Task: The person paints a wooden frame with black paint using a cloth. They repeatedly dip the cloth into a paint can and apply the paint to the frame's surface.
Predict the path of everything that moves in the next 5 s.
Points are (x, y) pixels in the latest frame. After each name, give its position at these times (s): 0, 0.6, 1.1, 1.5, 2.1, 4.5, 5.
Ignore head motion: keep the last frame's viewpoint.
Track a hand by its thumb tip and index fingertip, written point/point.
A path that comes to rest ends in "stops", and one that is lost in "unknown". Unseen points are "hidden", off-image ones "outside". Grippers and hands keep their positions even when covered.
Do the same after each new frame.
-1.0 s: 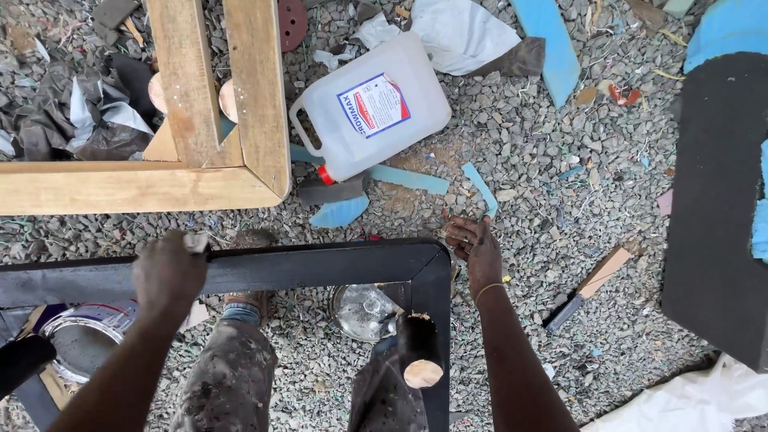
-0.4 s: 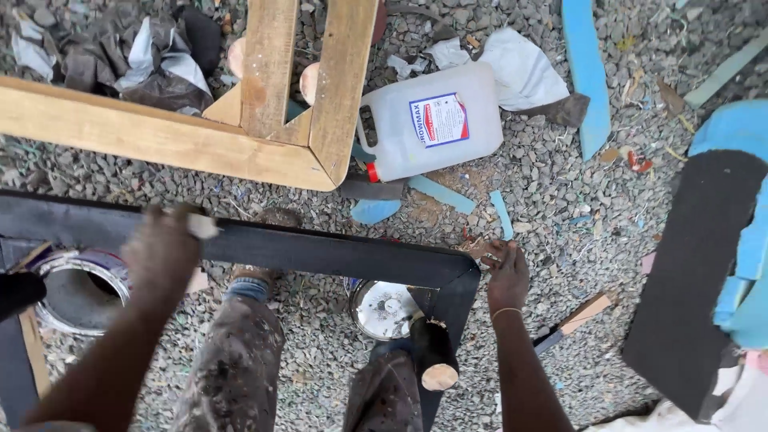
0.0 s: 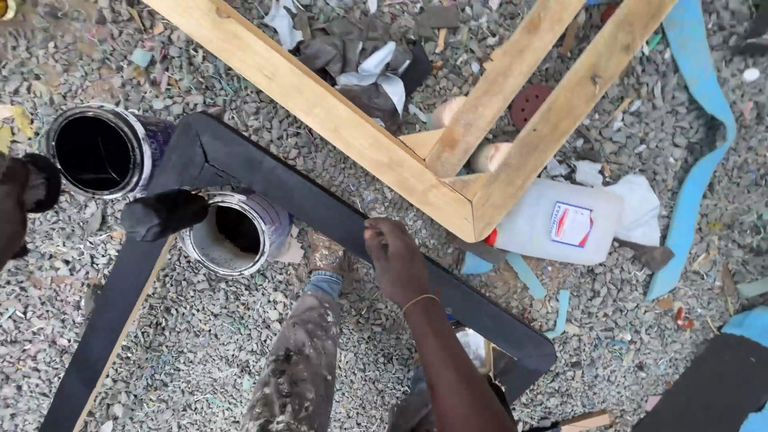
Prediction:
paint-soaked cloth: (40, 182) (118, 156) (83, 138) (254, 122) (509, 261) (282, 149) (277, 143)
left hand: (12, 172)/outside (127, 163)/(125, 154) (80, 115)/(112, 144) (234, 132)/(235, 123) (532, 238)/(513, 255) (281, 150)/(270, 148) (261, 141)/(255, 144)
right hand: (371, 232)/(368, 228) (227, 181)/(232, 182) (225, 182)/(227, 186) (292, 192)/(291, 197) (537, 330)/(540, 321) unknown

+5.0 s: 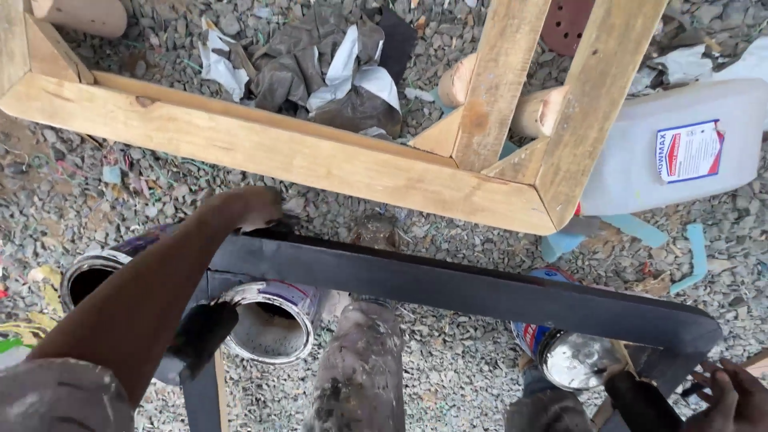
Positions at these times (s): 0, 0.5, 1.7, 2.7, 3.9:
paint-soaked cloth: (286, 217) (449, 251) hidden (47, 369) (38, 393)
open can of black paint: (106, 274) (106, 274) (106, 274) (106, 274) (95, 304)
left hand: (268, 227)/(265, 229) (447, 244)/(444, 242) (740, 323)/(734, 306) (19, 339)/(25, 396) outside/(50, 370)
right hand: (724, 369)/(719, 358) (745, 376)/(741, 364) outside/(767, 380) (390, 337)/(393, 304) (47, 320)/(51, 336)

